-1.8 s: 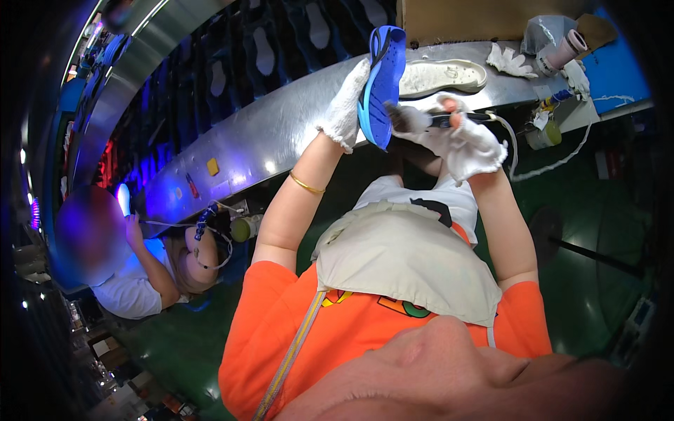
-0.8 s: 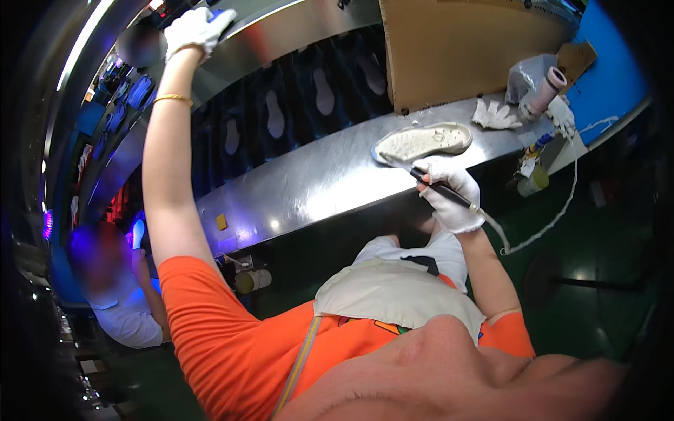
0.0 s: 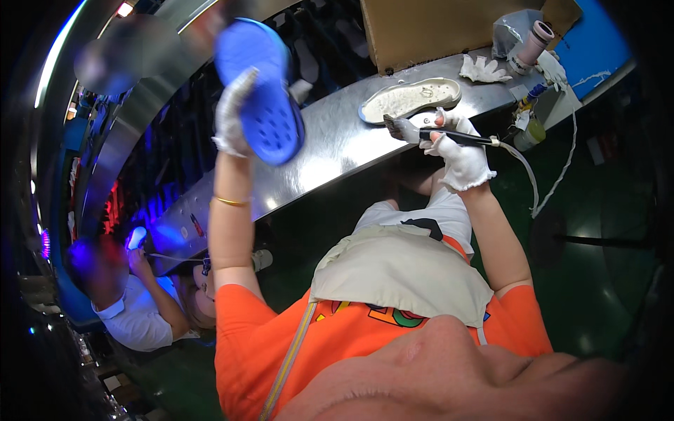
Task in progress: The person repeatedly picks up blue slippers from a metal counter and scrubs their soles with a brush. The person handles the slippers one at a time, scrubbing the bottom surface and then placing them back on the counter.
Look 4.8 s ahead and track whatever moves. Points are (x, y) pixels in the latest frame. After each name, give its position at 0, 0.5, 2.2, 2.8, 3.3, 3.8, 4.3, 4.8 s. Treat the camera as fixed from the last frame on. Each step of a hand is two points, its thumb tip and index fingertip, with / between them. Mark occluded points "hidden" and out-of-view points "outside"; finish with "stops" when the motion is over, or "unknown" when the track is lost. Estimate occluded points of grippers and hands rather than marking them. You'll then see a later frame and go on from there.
blue slipper sole: (263, 93) (378, 167) (376, 172) (312, 118) (323, 106) (351, 113) (344, 119) (290, 91)
black-handled brush with hose: (434, 134) (408, 138) (412, 190) (388, 166) (387, 154) (387, 159) (393, 158) (405, 133)
left hand: (251, 77)/(282, 68) (330, 128)/(382, 124) (340, 160)/(391, 160) (264, 140)/(332, 91) (270, 124)/(348, 89) (330, 91)/(364, 101) (337, 88)/(359, 104) (246, 96)/(294, 74)
right hand: (433, 136)/(435, 124) (401, 146)/(405, 138) (406, 189)/(410, 182) (375, 166)/(378, 162) (381, 161)/(383, 152) (386, 172)/(385, 167) (391, 168)/(388, 165) (401, 148)/(398, 133)

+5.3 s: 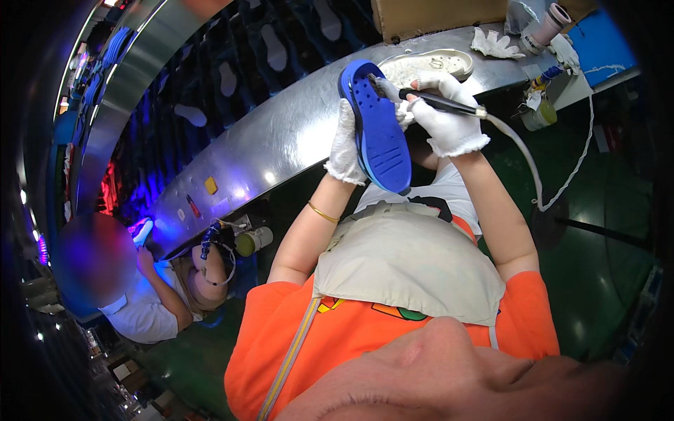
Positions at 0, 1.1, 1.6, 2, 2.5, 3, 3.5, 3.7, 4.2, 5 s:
blue slipper sole: (377, 128) (356, 101) (350, 77) (353, 76) (349, 75) (382, 96) (378, 106) (381, 104) (357, 89) (361, 100)
black-handled brush with hose: (425, 98) (418, 115) (403, 140) (404, 143) (408, 137) (403, 134) (418, 126) (432, 123) (403, 147) (404, 130)
left hand: (341, 100)/(385, 91) (297, 98)/(354, 75) (303, 96)/(351, 70) (303, 81)/(354, 62) (296, 66)/(356, 55) (360, 66)/(387, 79) (370, 74)/(389, 88) (362, 68)/(386, 83) (324, 89)/(368, 79) (321, 97)/(368, 86)
right hand: (410, 101)/(412, 89) (406, 120)/(403, 111) (394, 144)/(390, 138) (395, 150)/(394, 142) (402, 155)/(402, 145) (401, 151)/(391, 144) (420, 139)/(412, 133) (423, 137)/(416, 132) (389, 159)/(386, 155) (402, 131)/(399, 126)

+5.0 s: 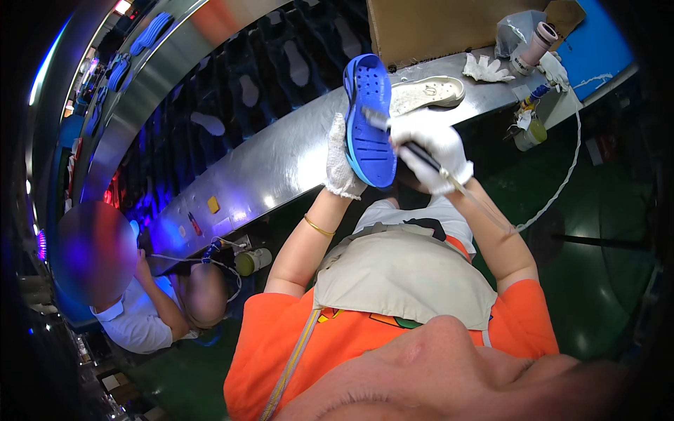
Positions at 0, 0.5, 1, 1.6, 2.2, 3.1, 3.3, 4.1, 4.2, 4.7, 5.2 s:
blue slipper sole: (370, 122) (363, 123) (381, 142) (325, 17) outside outside outside hidden hidden hidden hidden
blue slipper sole: (155, 29) (155, 29) (155, 29) (155, 29) (171, 15) outside outside (319, 150) (350, 166) (358, 166) (371, 171)
black-handled brush with hose: (409, 146) (429, 144) (393, 108) (457, 103) (410, 126) (419, 134) (420, 132) (421, 138) (419, 140) (388, 183) (398, 150)
left hand: (334, 118)/(376, 109) (332, 116)/(370, 109) (348, 123)/(384, 117) outside (182, 1)/(161, 6) outside outside (282, 121)/(340, 109) (307, 132)/(368, 124) (304, 132)/(366, 120) (320, 140)/(363, 127)
right hand: (407, 148)/(404, 143) (424, 149)/(421, 144) (413, 116)/(413, 99) (476, 124)/(485, 103) (418, 136)/(418, 118) (419, 138)/(420, 123) (421, 138)/(422, 123) (415, 140)/(418, 128) (411, 142)/(415, 131) (390, 184)/(386, 179) (385, 156)/(386, 143)

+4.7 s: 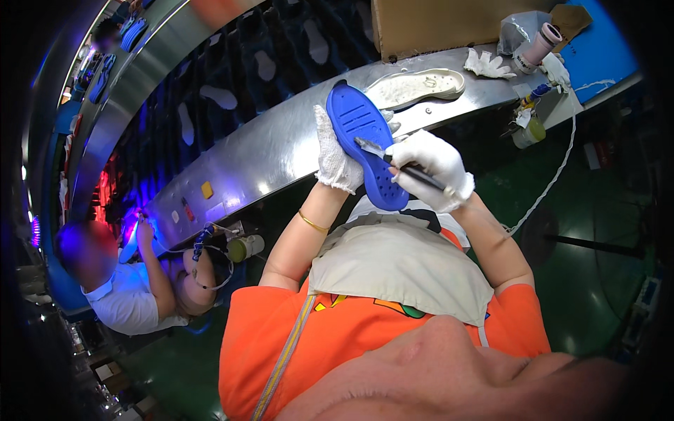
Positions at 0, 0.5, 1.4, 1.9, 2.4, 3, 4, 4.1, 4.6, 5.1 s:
blue slipper sole: (366, 147) (380, 152) (372, 160) (326, 106) (328, 86) (357, 95) (322, 120) (333, 127) (371, 138) (360, 124)
black-handled brush with hose: (400, 165) (410, 134) (407, 180) (393, 153) (393, 151) (393, 141) (405, 126) (407, 129) (406, 124) (404, 138)
left hand: (312, 110)/(375, 102) (330, 119)/(371, 109) (325, 139)/(391, 142) (274, 116)/(338, 81) (258, 97)/(346, 64) (335, 61)/(371, 80) (295, 94)/(332, 96) (311, 107)/(343, 107) (337, 113)/(377, 108) (317, 103)/(360, 94)
right hand: (401, 166)/(400, 161) (397, 139)/(399, 126) (400, 182)/(405, 175) (386, 156)/(389, 150) (388, 156)/(391, 146) (390, 152)/(389, 149) (398, 135)/(398, 122) (397, 135)/(398, 122) (397, 125)/(395, 112) (390, 146)/(389, 133)

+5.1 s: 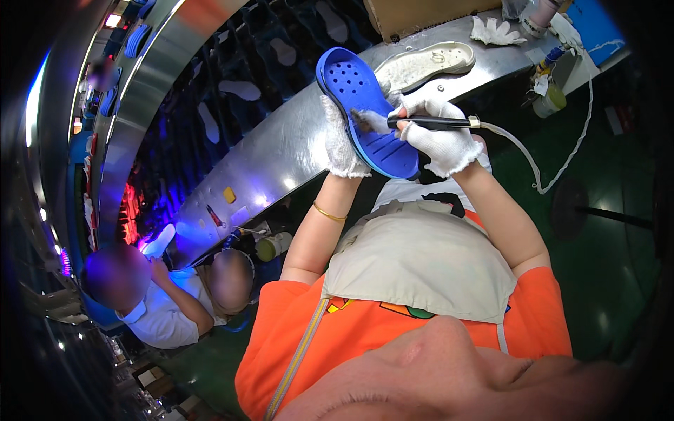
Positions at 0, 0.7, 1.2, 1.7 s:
blue slipper sole: (366, 114) (357, 89) (343, 81) (349, 77)
black-handled brush with hose: (413, 123) (404, 138) (407, 130) (402, 150)
left hand: (321, 98)/(365, 82) (313, 102)/(361, 76) (295, 95)/(340, 67) (296, 77)/(354, 60)
right hand: (400, 133)/(397, 120) (394, 141)/(395, 131) (398, 142)/(396, 133) (394, 164)/(394, 157)

